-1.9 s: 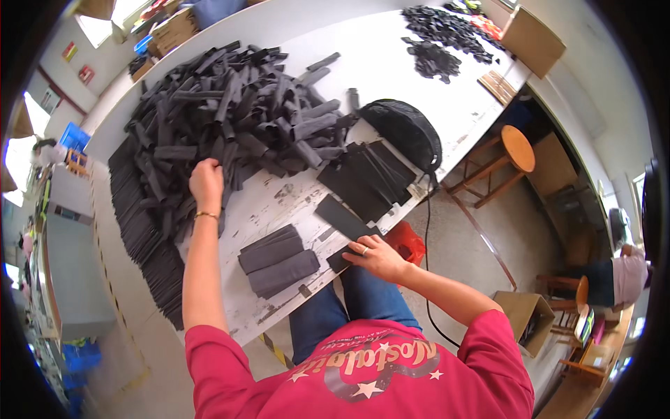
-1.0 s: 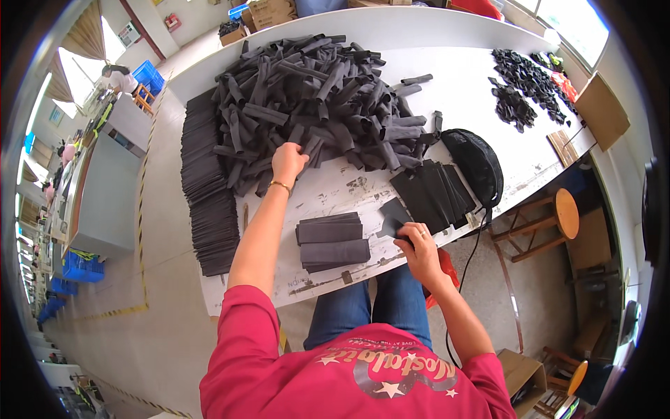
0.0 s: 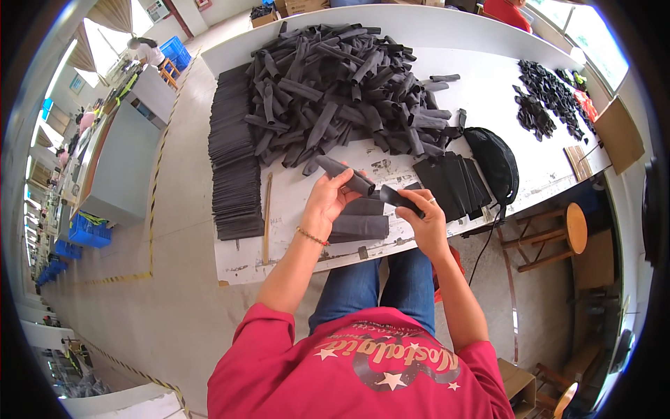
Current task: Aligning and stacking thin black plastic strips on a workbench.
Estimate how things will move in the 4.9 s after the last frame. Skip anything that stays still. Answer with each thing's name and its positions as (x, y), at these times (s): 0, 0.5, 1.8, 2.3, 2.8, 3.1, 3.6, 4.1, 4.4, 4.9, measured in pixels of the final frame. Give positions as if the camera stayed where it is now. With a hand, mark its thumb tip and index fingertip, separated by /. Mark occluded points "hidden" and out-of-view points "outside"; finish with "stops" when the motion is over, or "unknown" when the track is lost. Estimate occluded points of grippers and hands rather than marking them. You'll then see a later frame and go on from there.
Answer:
gray fabric sleeve: (345, 175) (350, 179) (339, 195) (340, 197) (339, 198) (338, 198) (333, 197) (341, 207) (311, 189) (358, 199)
thin black plastic strip: (399, 200) (385, 197) hidden hidden hidden hidden hidden hidden hidden hidden
left hand: (350, 170)/(346, 163) (357, 173)/(353, 166) (373, 193)/(386, 186) (348, 184)/(362, 175) (351, 187)/(362, 176) (345, 185)/(360, 175) (335, 184)/(352, 170) (317, 192)/(325, 187) (275, 177)/(284, 173) (298, 161)/(298, 158)
right hand: (397, 211)/(400, 193) (397, 206)/(395, 196) (383, 224)/(383, 215) (381, 219)/(382, 213) (381, 218)/(380, 212) (374, 220)/(378, 212) (371, 203)/(372, 205) (376, 215)/(379, 210) (410, 185)/(404, 185) (389, 204)/(389, 201)

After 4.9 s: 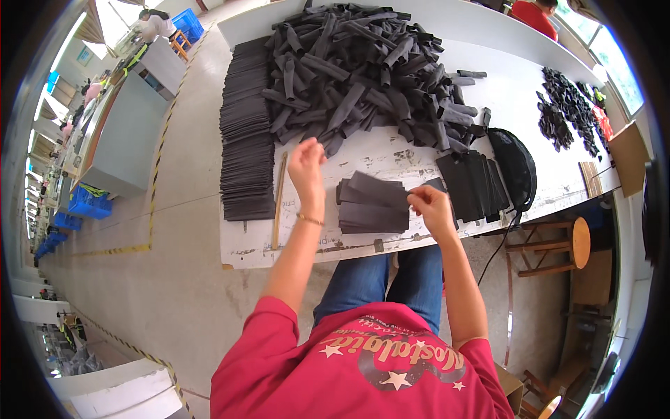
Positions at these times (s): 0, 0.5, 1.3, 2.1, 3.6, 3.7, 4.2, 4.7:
gray fabric sleeve: hidden (353, 106) (340, 154) (359, 169) (361, 181) (364, 183) (361, 188) (356, 187)
thin black plastic strip: hidden (424, 208) (430, 192) (402, 195) (402, 209) hidden hidden hidden
left hand: (318, 143)/(318, 140) (353, 106)/(352, 106) (345, 162)/(347, 157) (370, 176)/(370, 167) (365, 169)/(380, 163) (374, 173)/(389, 166) (378, 182)/(393, 176) (360, 173)/(378, 167)
right hand: (409, 198)/(408, 194) (430, 229)/(435, 213) (429, 208)/(436, 196) (415, 208)/(411, 194) (406, 224)/(411, 218) (402, 220)/(408, 215) (398, 218)/(402, 214) (394, 206)/(399, 205)

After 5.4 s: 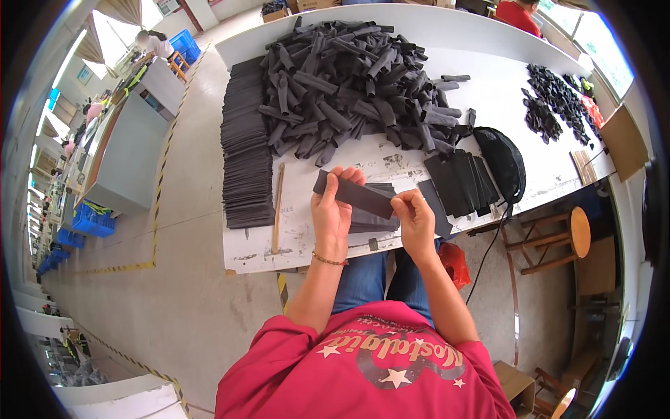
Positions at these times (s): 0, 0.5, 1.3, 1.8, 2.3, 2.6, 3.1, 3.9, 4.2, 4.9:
gray fabric sleeve: (354, 195) (381, 177) (367, 198) (367, 198) (367, 198) hidden hidden hidden hidden hidden
gray fabric sleeve: hidden hidden (326, 123) (333, 146) (352, 161) (353, 161) (365, 175) (352, 179) (344, 181) (350, 182)
thin black plastic strip: hidden hidden (415, 242) (423, 191) (400, 198) (397, 201) (395, 192) (388, 202) (387, 200) (390, 205)
left hand: (330, 175)/(340, 169) (289, 160)/(298, 154) (323, 122)/(323, 125) (331, 144)/(335, 146) (355, 159)/(361, 158) (360, 163)/(362, 161) (370, 174)/(370, 167) (376, 175)/(380, 162) (369, 172)/(376, 171) (378, 181)/(387, 181)
right hand: (394, 202)/(397, 202) (406, 186)/(408, 190) (421, 255)/(420, 236) (424, 190)/(426, 183) (399, 210)/(410, 195) (395, 216)/(402, 192) (402, 201)/(402, 190) (380, 208)/(390, 187) (392, 215)/(396, 200) (391, 214)/(394, 203)

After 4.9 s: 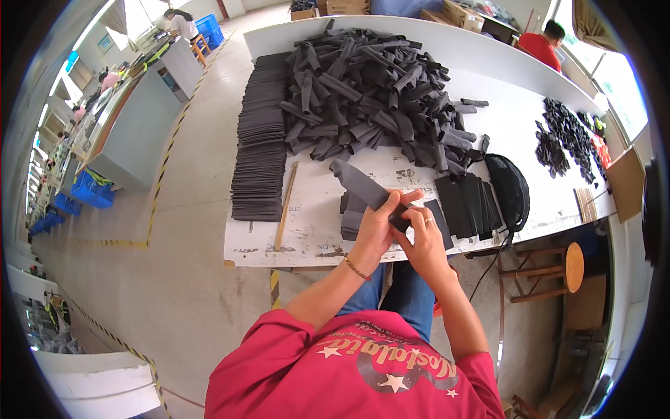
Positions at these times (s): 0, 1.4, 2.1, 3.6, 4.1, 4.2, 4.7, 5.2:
gray fabric sleeve: (365, 190) (373, 196) (373, 197) (369, 196) (385, 195) (382, 192) (386, 201) (385, 207)
left hand: (393, 193)/(401, 193) (358, 165)/(372, 164) (357, 171)/(372, 168) (345, 170)/(361, 165) (356, 179)/(364, 182) (361, 181)/(365, 187) (361, 188)/(363, 191) (363, 192)/(369, 197)
right hand: (401, 227)/(405, 216) (402, 231)/(406, 227) (398, 226)/(403, 223) (390, 215)/(393, 213) (416, 220)/(414, 211) (417, 219)/(414, 209) (410, 215)/(409, 211) (408, 217)/(408, 213)

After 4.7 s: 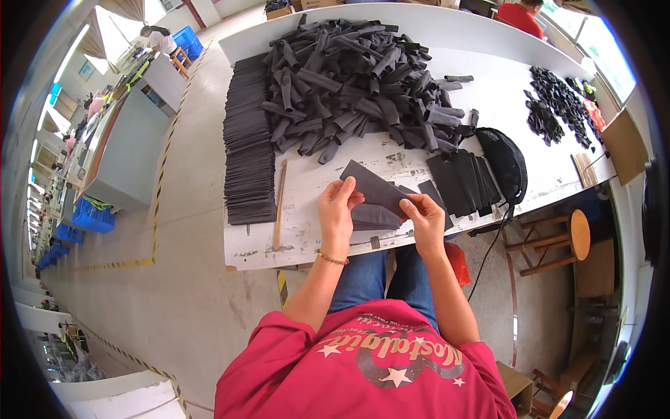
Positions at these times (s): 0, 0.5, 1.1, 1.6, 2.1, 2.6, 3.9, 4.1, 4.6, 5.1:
gray fabric sleeve: hidden hidden hidden hidden (379, 123) (370, 154) (373, 166) (375, 166) (372, 169) (365, 174)
thin black plastic strip: hidden hidden hidden (413, 200) (410, 213) (442, 212) (415, 191) (420, 191) (403, 201) (399, 202)
left hand: (351, 179)/(354, 182) (353, 183)/(360, 187) (342, 167)/(347, 167) (357, 146)/(354, 146) (375, 118)/(370, 118) (363, 153)/(368, 150) (382, 169)/(381, 162) (389, 173)/(382, 160) (391, 170)/(400, 172) (386, 173)/(395, 175)
right hand: (404, 201)/(402, 197) (402, 203)/(402, 198) (404, 187)/(400, 186) (416, 205)/(422, 196) (419, 228)/(420, 209) (448, 222)/(446, 205) (417, 201)/(415, 182) (414, 201)/(415, 178) (398, 210)/(408, 192) (399, 216)/(402, 203)

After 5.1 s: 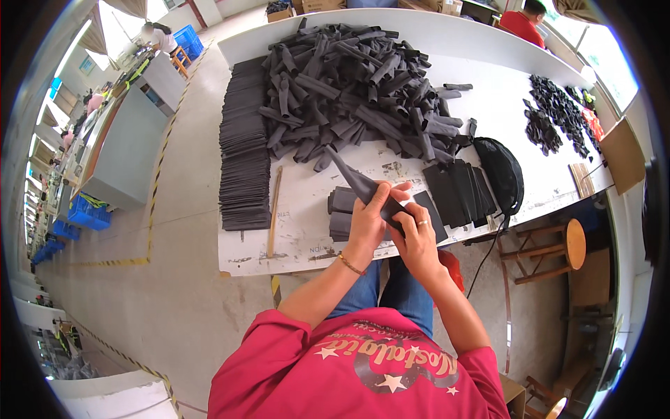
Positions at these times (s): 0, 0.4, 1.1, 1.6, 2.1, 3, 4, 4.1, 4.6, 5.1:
gray fabric sleeve: (361, 184) (350, 183) (354, 191) (354, 199) (353, 200) (359, 204) (357, 204) (356, 204) (341, 199) (354, 198)
left hand: (382, 185)/(391, 186) (371, 180)/(386, 184) (370, 180)/(382, 187) (367, 192)/(387, 203) (367, 192)/(388, 202) (346, 185)/(359, 184) (342, 185)/(354, 181) (338, 185)/(350, 177) (316, 177)/(330, 167) (332, 175)/(346, 167)
right hand: (394, 228)/(398, 215) (393, 231)/(398, 220) (399, 238)/(403, 229) (387, 236)/(390, 232) (385, 230)/(388, 224) (390, 231)/(393, 228) (386, 229)/(389, 223) (382, 227)/(385, 223) (398, 203)/(391, 203) (380, 221)/(382, 213)

